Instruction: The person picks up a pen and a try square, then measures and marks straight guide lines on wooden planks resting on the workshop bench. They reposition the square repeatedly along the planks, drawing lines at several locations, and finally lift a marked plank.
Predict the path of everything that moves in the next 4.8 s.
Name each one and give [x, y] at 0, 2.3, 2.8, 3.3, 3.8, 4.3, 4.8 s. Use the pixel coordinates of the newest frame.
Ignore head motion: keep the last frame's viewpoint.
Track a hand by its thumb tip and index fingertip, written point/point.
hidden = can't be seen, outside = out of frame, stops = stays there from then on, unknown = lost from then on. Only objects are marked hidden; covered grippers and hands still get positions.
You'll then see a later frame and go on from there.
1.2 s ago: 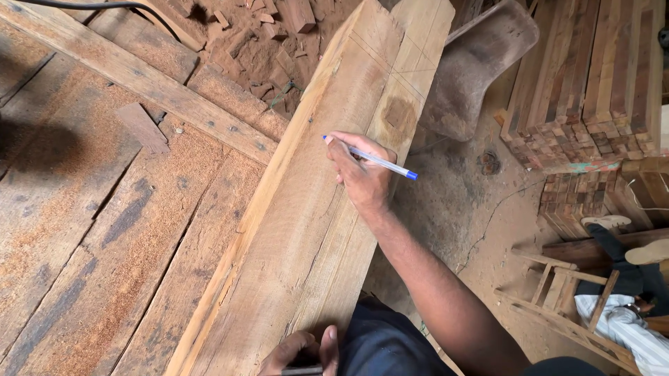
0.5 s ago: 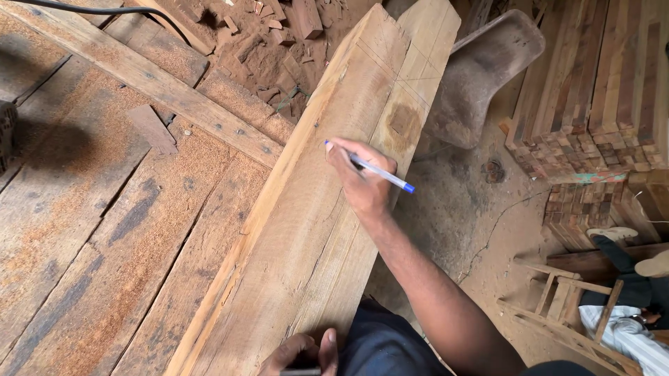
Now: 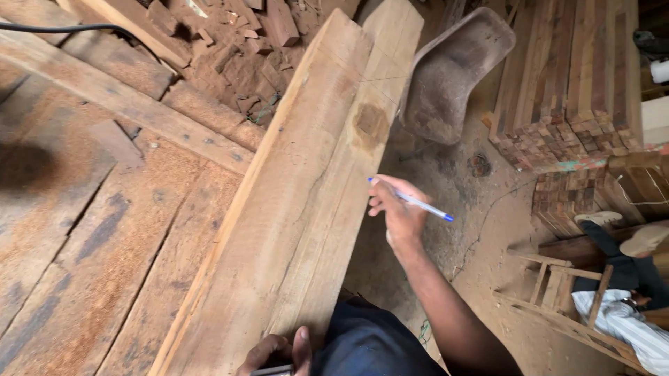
metal try square with black handle: [274, 370] outside outside outside hidden hidden hidden
left hand: [301, 330]/[286, 347] outside outside outside unknown

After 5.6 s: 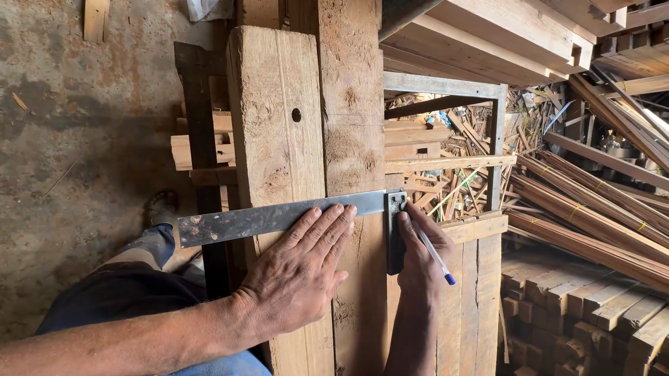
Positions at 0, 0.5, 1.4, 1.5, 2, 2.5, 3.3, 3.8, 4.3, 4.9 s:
blue and clear ballpoint pen: [430, 245] [431, 249] [312, 192] [308, 195] [337, 195] [315, 197] [442, 255] [431, 248] [430, 250] [343, 198]
metal try square with black handle: [319, 209] [318, 209] [271, 217] [271, 216] [273, 219] [272, 220] [317, 215] [315, 210] [315, 210] [284, 214]
left hand: [345, 277]/[342, 223] [347, 277]/[342, 222] [336, 284]/[329, 233] [334, 285]/[329, 238] [335, 285]/[334, 233] [326, 282]/[331, 233] [339, 278]/[342, 230] [344, 280]/[340, 221] [345, 282]/[342, 221] [343, 271]/[337, 222]
right hand: [402, 217]/[408, 202] [402, 217]/[410, 203] [274, 207]/[267, 196] [275, 208]/[268, 199] [295, 207]/[288, 200] [282, 207]/[274, 202] [413, 228]/[414, 213] [401, 224]/[409, 209] [402, 225]/[412, 210] [312, 210]/[301, 198]

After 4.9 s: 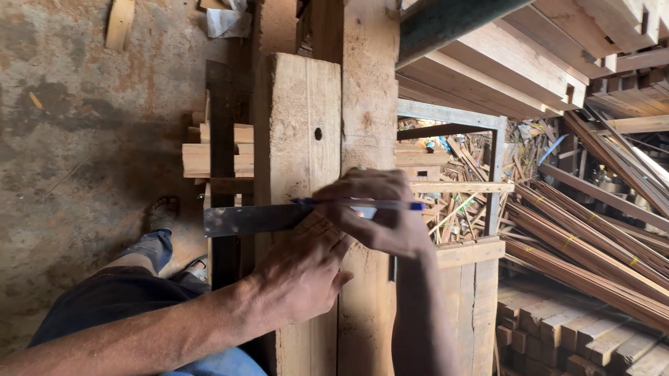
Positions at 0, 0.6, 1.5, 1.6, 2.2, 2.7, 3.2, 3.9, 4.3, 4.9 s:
blue and clear ballpoint pen: [358, 203] [343, 189] [351, 193] [392, 187] [427, 262] [425, 214] [441, 216] [387, 135] [310, 137] [442, 207]
metal try square with black handle: [298, 217] [298, 217] [299, 217] [308, 215] [330, 220] [326, 168] [322, 167] [311, 165] [294, 166] [327, 170]
left hand: [350, 273]/[346, 228] [349, 277]/[347, 229] [342, 274]/[347, 230] [342, 272]/[349, 229] [345, 277]/[350, 233] [355, 229]/[349, 179] [348, 224]/[344, 177] [352, 224]/[342, 170] [354, 230]/[342, 180] [347, 227]/[349, 184]
right hand: [330, 212]/[319, 200] [317, 200]/[305, 194] [321, 208]/[313, 200] [358, 201]/[351, 195] [404, 245]/[411, 227] [403, 200]/[413, 184] [426, 189]/[430, 171] [360, 147]/[355, 140] [304, 145]/[293, 134] [419, 193]/[417, 184]

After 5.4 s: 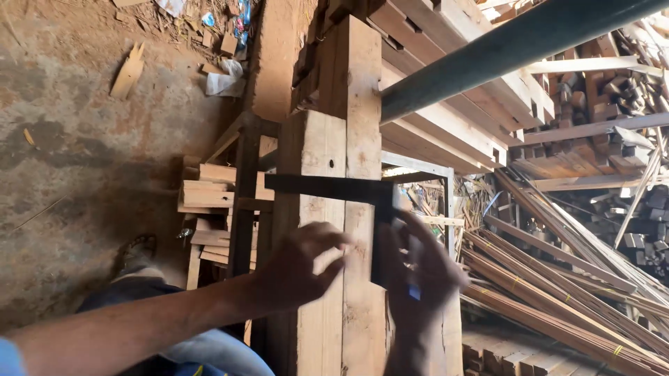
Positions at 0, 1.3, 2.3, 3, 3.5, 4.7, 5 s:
blue and clear ballpoint pen: [411, 276] [315, 135] [264, 128] [327, 161] [384, 218] [198, 258] [224, 278]
metal try square with black handle: [350, 191] [292, 186] [296, 183] [298, 180] [360, 205] [291, 191] [340, 106]
left hand: [346, 261]/[349, 245] [294, 263]/[302, 184] [275, 253]/[307, 186] [270, 243]/[302, 187] [294, 216]/[303, 214] [291, 187]/[311, 195] [333, 103]/[364, 106]
right hand: [389, 231]/[408, 211] [282, 142]/[276, 128] [263, 143]/[262, 143] [317, 166]/[325, 163] [361, 214]/[367, 201] [199, 238]/[228, 245] [230, 247]/[255, 259]

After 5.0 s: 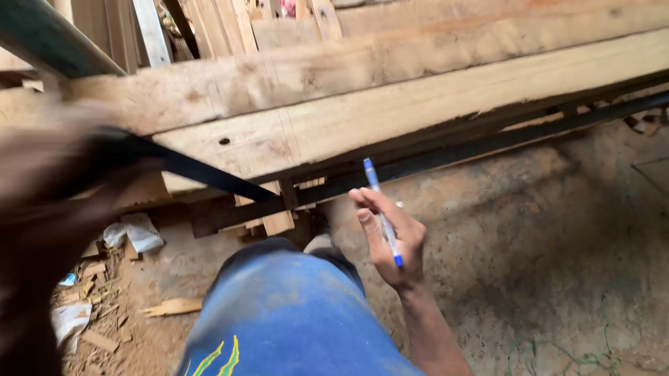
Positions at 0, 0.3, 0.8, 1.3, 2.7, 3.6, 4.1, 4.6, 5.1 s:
blue and clear ballpoint pen: [384, 213] [329, 196] [460, 157] [440, 117] [410, 250] [357, 232] [353, 212] [329, 213] [301, 212]
metal try square with black handle: [167, 159] [249, 188] [401, 108] [418, 63] [408, 190] [381, 176] [397, 168] [358, 149] [268, 161]
pale wooden plank with a hole: [418, 110] [418, 110] [418, 110] [418, 110] [291, 151] hidden hidden [368, 107] [338, 175]
longer rough brown wooden plank: [355, 68] [355, 68] [355, 68] [193, 55] [267, 147] stops
left hand: [168, 168]/[148, 125] [223, 199]/[204, 159] outside [14, 162]/outside [168, 193]/[166, 176] unknown
right hand: [357, 215]/[362, 191] [299, 217]/[306, 173] [416, 146]/[419, 137] [416, 104]/[418, 112] [393, 218]/[400, 218] [328, 199]/[343, 206] [336, 174]/[350, 188] [307, 177]/[315, 182] [271, 209]/[282, 205]

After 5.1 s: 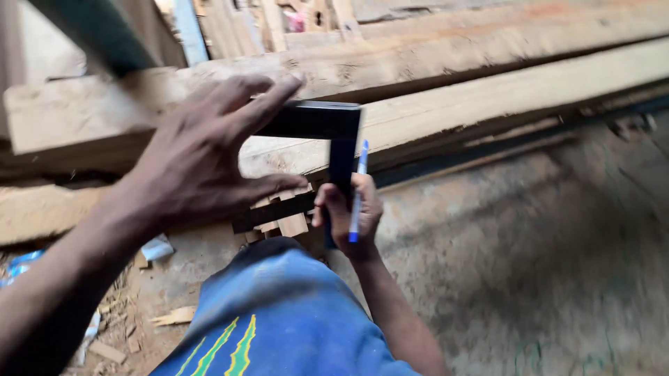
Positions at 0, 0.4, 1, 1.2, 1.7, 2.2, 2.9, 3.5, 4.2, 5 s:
blue and clear ballpoint pen: [359, 192] [334, 159] [364, 223] [346, 239] [320, 203] [310, 194] [328, 170] [327, 203] [318, 200] [306, 181]
metal try square with black handle: [341, 141] [285, 160] [288, 179] [289, 177] [292, 175] [291, 175] [289, 175] [284, 173] stops
left hand: [299, 187]/[296, 80] [262, 177]/[229, 119] [286, 180]/[281, 154] [293, 176]/[285, 151] [292, 176]/[289, 149] [293, 170]/[286, 149] [290, 173]/[281, 151] [283, 172]/[274, 151] stops
right hand: [332, 189]/[338, 187] [297, 173]/[303, 158] [359, 254]/[345, 227] [348, 254]/[347, 214] [329, 214]/[320, 200] [315, 199]/[309, 205] [339, 181]/[325, 166] [339, 217]/[329, 204] [328, 212]/[319, 199] [318, 193]/[306, 182]

